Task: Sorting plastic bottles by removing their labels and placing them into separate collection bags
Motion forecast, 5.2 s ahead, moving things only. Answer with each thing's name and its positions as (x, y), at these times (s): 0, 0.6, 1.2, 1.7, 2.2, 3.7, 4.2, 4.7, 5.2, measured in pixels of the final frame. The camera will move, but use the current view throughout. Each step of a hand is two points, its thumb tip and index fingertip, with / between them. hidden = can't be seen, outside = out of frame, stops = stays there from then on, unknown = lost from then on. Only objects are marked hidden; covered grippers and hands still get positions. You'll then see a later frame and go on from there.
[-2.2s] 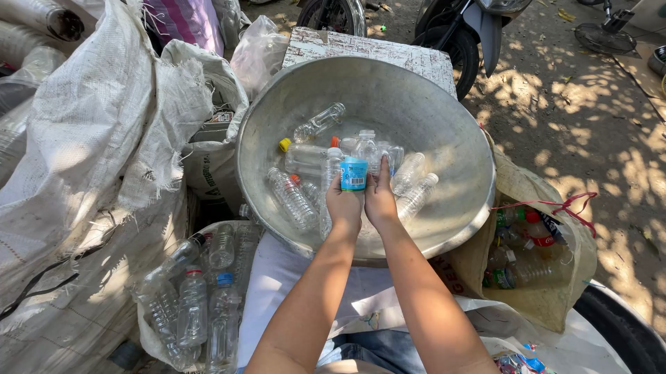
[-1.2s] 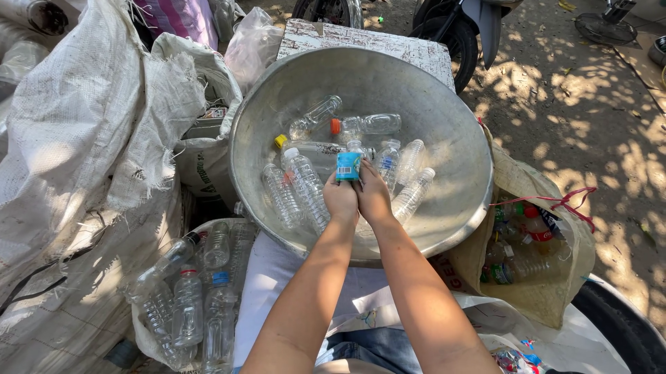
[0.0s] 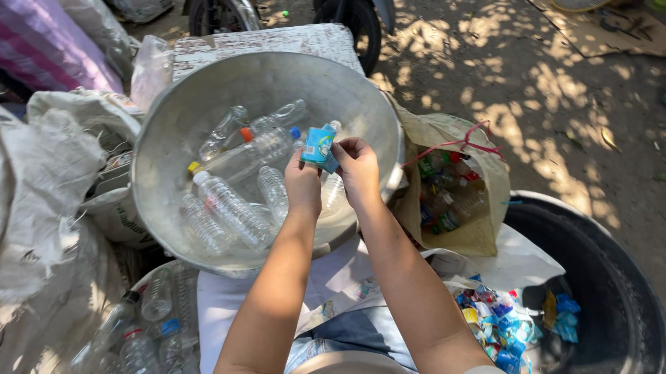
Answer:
blue plastic bottle label: (318, 148) (491, 173) (573, 283) (555, 292) hidden hidden hidden hidden hidden
left hand: (316, 151)/(316, 142) (492, 167)/(487, 148) (562, 271)/(568, 259) (551, 272)/(552, 268) (553, 278)/(557, 276) (476, 217)/(469, 223) (445, 215)/(445, 200) (439, 179)/(429, 168) (433, 165)/(428, 158)
right hand: (331, 142)/(335, 144) (513, 178)/(519, 175) (582, 292)/(587, 290) (575, 309)/(580, 302) (584, 311)/(588, 306) (506, 223)/(502, 224) (487, 213)/(481, 217) (454, 179)/(450, 181) (437, 165)/(435, 169)

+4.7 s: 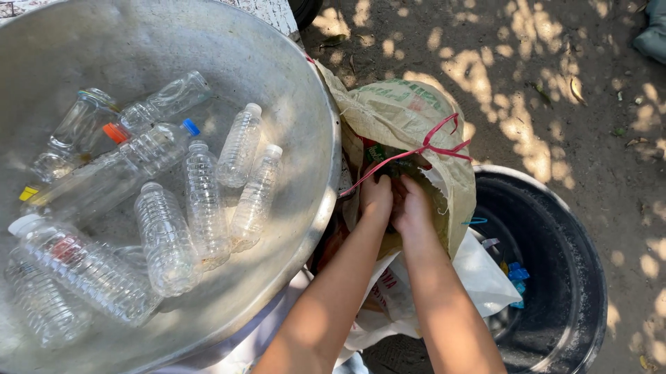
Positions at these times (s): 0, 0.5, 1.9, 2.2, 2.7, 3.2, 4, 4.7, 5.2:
clear bottle with green cap and green Absolute label: hidden hidden (393, 259) (292, 293) (177, 262) (170, 270) (159, 272) (176, 318) (167, 328)
left hand: (384, 176)/(374, 161) (380, 156)/(375, 145) (397, 246)/(384, 197) (282, 307)/(276, 226) (159, 285)/(130, 239) (140, 278)/(115, 254) (142, 293)/(103, 248) (139, 350)/(128, 313) (159, 352)/(100, 316)
right hand: (403, 176)/(399, 176) (384, 155)/(384, 158) (435, 228)/(425, 214) (361, 243)/(333, 210) (206, 259)/(204, 216) (194, 255)/(191, 221) (167, 302)/(190, 236) (216, 302)/(197, 263) (199, 317)/(190, 261)

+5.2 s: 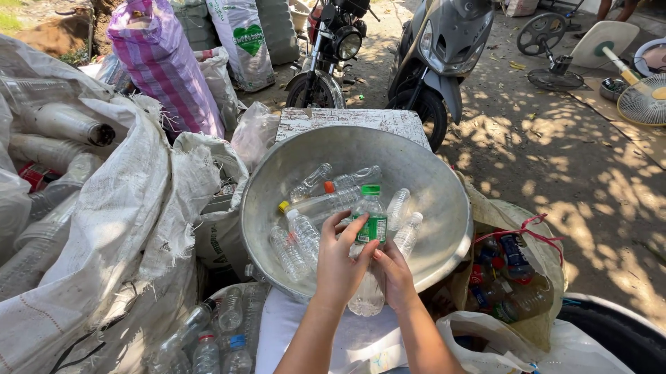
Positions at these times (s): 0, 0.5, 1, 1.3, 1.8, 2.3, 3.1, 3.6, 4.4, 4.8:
clear bottle with green cap and green Absolute label: (368, 247) (365, 248) (362, 250) (361, 247) (357, 239) (361, 228) (361, 228) (361, 229) stops
left hand: (377, 245)/(368, 215) (371, 238)/(364, 222) (366, 233)/(359, 225) (366, 243)/(360, 223) (350, 239)/(347, 230) (355, 234)/(347, 220) (363, 223)/(354, 200) (361, 220)/(356, 205) (355, 208)/(339, 193) (342, 220)/(344, 195)
right hand: (376, 254)/(370, 230) (370, 254)/(367, 229) (366, 256)/(365, 230) (369, 249)/(366, 231) (371, 237)/(357, 227) (370, 234)/(360, 220) (369, 244)/(369, 221) (367, 245)/(370, 221) (362, 244)/(366, 218) (354, 247)/(366, 217)

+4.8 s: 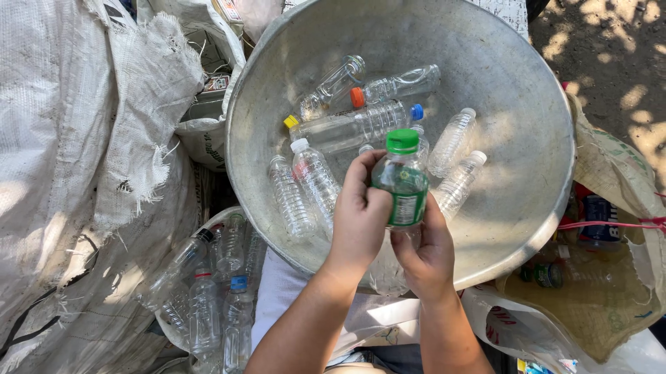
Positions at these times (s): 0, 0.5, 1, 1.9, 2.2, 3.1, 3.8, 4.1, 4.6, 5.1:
clear bottle with green cap and green Absolute label: (396, 212) (405, 213) (399, 213) (392, 219) (398, 224) (389, 232) (385, 248) (385, 253) stops
left hand: (376, 195)/(386, 152) (400, 198)/(415, 177) (390, 205)/(407, 190) (370, 208)/(385, 207) (369, 222)/(363, 201) (375, 247)/(362, 195) (382, 253)/(364, 195) (391, 257)/(365, 195) (398, 266)/(366, 198) (381, 245)/(368, 191)
right hand: (388, 234)/(416, 189) (412, 230)/(416, 189) (399, 231)/(421, 186) (388, 236)/(414, 192) (418, 235)/(415, 194) (412, 248)/(430, 211) (388, 268)/(414, 232) (393, 270)/(404, 237) (399, 268)/(423, 241) (381, 266)/(422, 227)

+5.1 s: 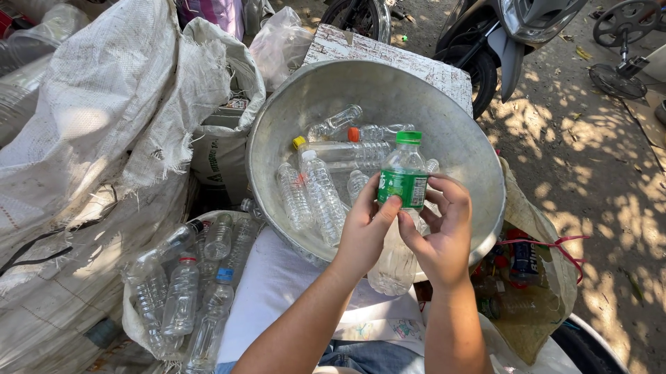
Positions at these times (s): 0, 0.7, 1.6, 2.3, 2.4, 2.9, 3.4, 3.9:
clear bottle with green cap and green Absolute label: (400, 210) (391, 208) (383, 213) (415, 212) (410, 211) (415, 205) stops
left hand: (398, 199)/(388, 170) (374, 192)/(377, 165) (361, 207)/(369, 167) (410, 213)/(394, 173) (413, 215)/(399, 178) (407, 209)/(394, 184) (421, 218)/(400, 182) (414, 211)/(399, 190)
right hand: (398, 212)/(431, 182) (370, 238)/(416, 204) (369, 237)/(403, 211) (420, 241)/(426, 203) (422, 241)/(419, 206) (412, 229)/(424, 200) (437, 228)/(429, 205) (436, 219)/(425, 200)

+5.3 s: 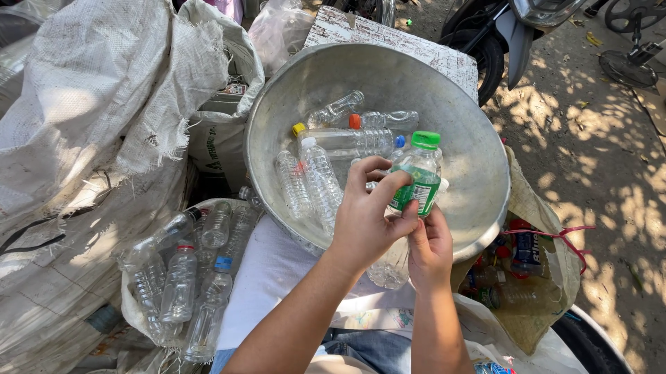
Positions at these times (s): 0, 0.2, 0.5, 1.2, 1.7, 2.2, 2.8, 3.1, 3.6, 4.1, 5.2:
clear bottle with green cap and green Absolute label: (408, 207) (406, 208) (404, 207) (413, 206) (414, 210) (413, 210) (423, 207) (415, 198) (405, 190) (403, 193) (404, 196)
left hand: (409, 203)/(406, 179) (410, 199)/(405, 187) (406, 196)/(398, 182) (413, 198)/(394, 179) (410, 209)/(399, 161) (414, 213)/(397, 163) (422, 208)/(408, 160) (419, 192)/(408, 148) (416, 196)/(390, 148) (420, 199)/(396, 155) (415, 197)/(389, 156)
right hand: (415, 220)/(412, 197) (410, 224)/(413, 196) (405, 224)/(411, 193) (427, 221)/(417, 195) (427, 228)/(415, 205) (422, 230)/(413, 202) (437, 224)/(419, 200) (429, 217)/(427, 188) (419, 209)/(431, 200) (415, 203)/(428, 201) (417, 203)/(426, 205)

